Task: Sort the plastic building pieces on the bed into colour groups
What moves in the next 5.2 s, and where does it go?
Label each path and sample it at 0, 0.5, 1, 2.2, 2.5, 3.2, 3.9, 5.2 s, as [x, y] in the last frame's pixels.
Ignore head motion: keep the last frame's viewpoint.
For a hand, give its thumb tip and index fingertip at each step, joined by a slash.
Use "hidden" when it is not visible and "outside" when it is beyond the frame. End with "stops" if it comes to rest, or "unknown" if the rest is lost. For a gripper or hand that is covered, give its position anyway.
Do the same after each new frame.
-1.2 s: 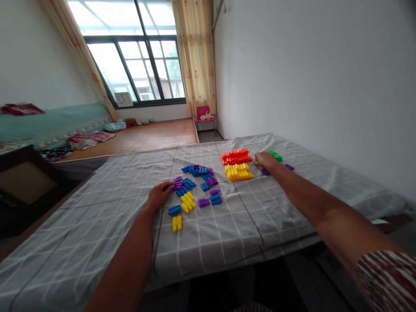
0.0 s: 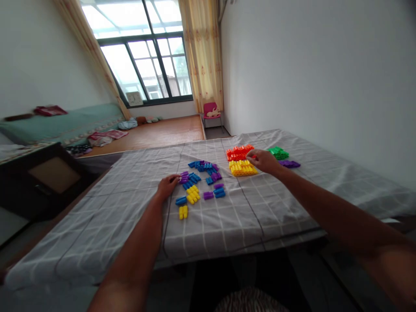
blue building piece: hidden hidden hidden [219, 178] [217, 180] [273, 180] [272, 182] hidden
blue building piece: hidden hidden hidden [188, 180] [198, 180] [191, 179] [190, 177] [253, 181]
left hand: [179, 179]/[182, 178] [182, 179]/[187, 173] [198, 170]/[201, 166] [190, 181]/[195, 177] [195, 180]/[202, 178] [191, 181]/[193, 177] [186, 180]/[192, 175] [263, 186]/[255, 184]
right hand: [248, 159]/[247, 159] [217, 178]/[212, 176] [218, 179]/[213, 177] [219, 181]/[214, 173] [219, 183]/[212, 175] [271, 185]/[274, 177] [275, 182]/[276, 178] [259, 190]/[257, 180]

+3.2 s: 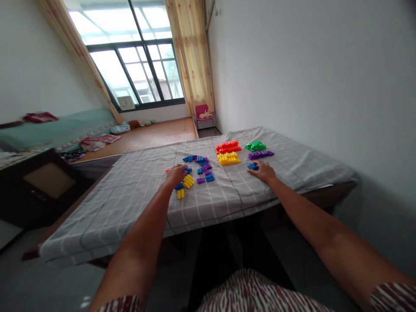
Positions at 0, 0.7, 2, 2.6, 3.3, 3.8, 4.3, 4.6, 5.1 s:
blue building piece: [186, 170] [184, 169] [235, 167] [260, 162] [260, 165] [254, 164] [255, 166] stops
left hand: [185, 171]/[187, 169] [181, 171]/[186, 167] [242, 168]/[236, 169] [228, 175]/[231, 174] [227, 176]/[231, 174] [228, 176]/[231, 175] [228, 176]/[232, 175] [232, 178]/[234, 177] [224, 172]/[227, 170]
right hand: [250, 170]/[253, 164] [253, 168]/[255, 165] [239, 172]/[238, 166] [262, 166]/[259, 159] [262, 167]/[258, 161] [253, 167]/[250, 161] [253, 171]/[250, 164] [258, 171]/[253, 161] [263, 166]/[261, 161]

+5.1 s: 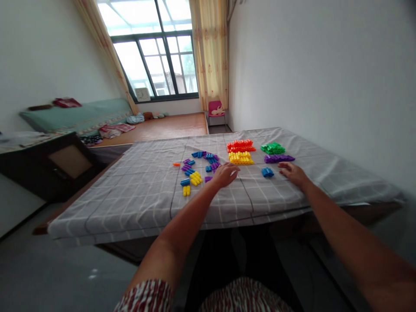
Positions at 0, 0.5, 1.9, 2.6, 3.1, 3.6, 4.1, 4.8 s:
blue building piece: [197, 154] [197, 154] [196, 155] [225, 165] [251, 159] [276, 171] stops
left hand: [235, 173]/[239, 171] [203, 161]/[206, 156] [197, 158]/[197, 156] [225, 164]/[224, 160] [224, 161]/[223, 158] [219, 165]/[220, 163] [181, 168]/[184, 167] [194, 169]/[198, 164]
right hand: [281, 171]/[278, 165] [283, 171]/[280, 167] [283, 170]/[280, 167] [256, 164]/[253, 158] [252, 164]/[248, 155] [279, 176]/[272, 169] [288, 172]/[286, 168] [291, 176]/[290, 171]

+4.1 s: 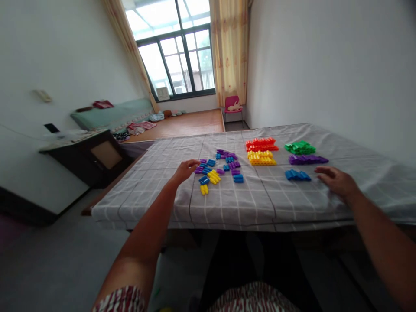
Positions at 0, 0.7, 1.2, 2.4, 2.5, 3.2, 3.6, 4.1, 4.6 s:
blue building piece: [204, 180] [204, 180] [204, 180] [242, 163] [263, 163] [317, 172] stops
blue building piece: [211, 163] [211, 163] [211, 163] [211, 163] [211, 163] [211, 163] [211, 163] [211, 163] [236, 159]
left hand: [199, 166]/[202, 165] [211, 166]/[215, 162] [203, 159]/[205, 159] [237, 167]/[240, 163] [256, 167]/[260, 165] [277, 189]/[284, 188] [276, 189]/[284, 189] [227, 163]/[230, 162] [234, 165]/[238, 162]
right hand: [320, 175]/[316, 170] [323, 180]/[321, 174] [320, 179]/[318, 174] [293, 158]/[287, 156] [268, 159]/[259, 156] [315, 177]/[308, 168] [313, 177]/[306, 164] [260, 178]/[255, 174] [259, 173]/[254, 169]

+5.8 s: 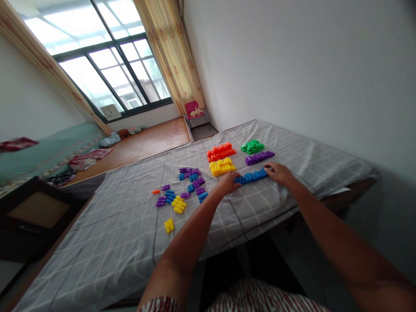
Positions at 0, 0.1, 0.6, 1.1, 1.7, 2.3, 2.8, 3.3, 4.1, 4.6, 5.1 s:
blue building piece: [171, 198] [171, 198] [171, 198] [171, 193] [224, 186] [240, 180] stops
blue building piece: [203, 197] [203, 197] [203, 197] [203, 197] [203, 197] [203, 197] [203, 197] [203, 197] [257, 170] [249, 170] [249, 170]
left hand: [240, 186]/[241, 177] [240, 187]/[240, 177] [171, 191]/[178, 186] [172, 198]/[175, 189] [222, 186]/[224, 181] [240, 185]/[241, 175] [216, 186]/[218, 179] [190, 194]/[194, 188] [218, 187]/[223, 184] [190, 185]/[195, 182] [187, 180]/[191, 176]
right hand: [264, 169]/[262, 168] [265, 169]/[263, 168] [276, 167]/[275, 168] [275, 169]/[273, 169] [274, 169]/[272, 168] [272, 168]/[270, 167] [276, 164]/[274, 163] [210, 200]/[206, 195] [261, 170]/[264, 169] [269, 152]/[269, 154] [276, 154]/[271, 154]

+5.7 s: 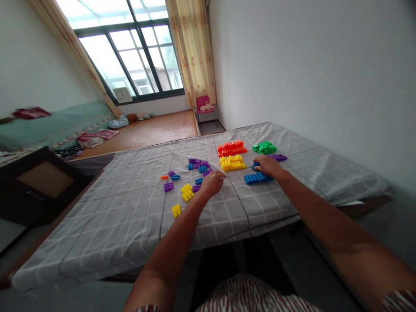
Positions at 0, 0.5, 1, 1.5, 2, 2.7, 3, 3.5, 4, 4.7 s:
blue building piece: [256, 166] [272, 168] [270, 171] [274, 172] [279, 175] [274, 174] [274, 176] [278, 175] stops
purple building piece: hidden hidden hidden hidden hidden hidden hidden [211, 174] [213, 172] [280, 155]
left hand: [222, 180]/[227, 178] [230, 181]/[233, 178] [229, 181]/[232, 178] [228, 181]/[232, 178] [228, 181]/[232, 178] [228, 181]/[232, 178] [228, 181]/[233, 179] [177, 171]/[183, 167] [175, 177]/[181, 175] [169, 175]/[174, 173]
right hand: [255, 169]/[254, 165] [275, 169]/[270, 164] [271, 170]/[268, 167] [277, 169]/[276, 168] [277, 182]/[273, 171] [272, 179]/[263, 172] [264, 171]/[255, 164] [217, 174]/[213, 172] [213, 178]/[211, 171] [280, 152]/[283, 151]

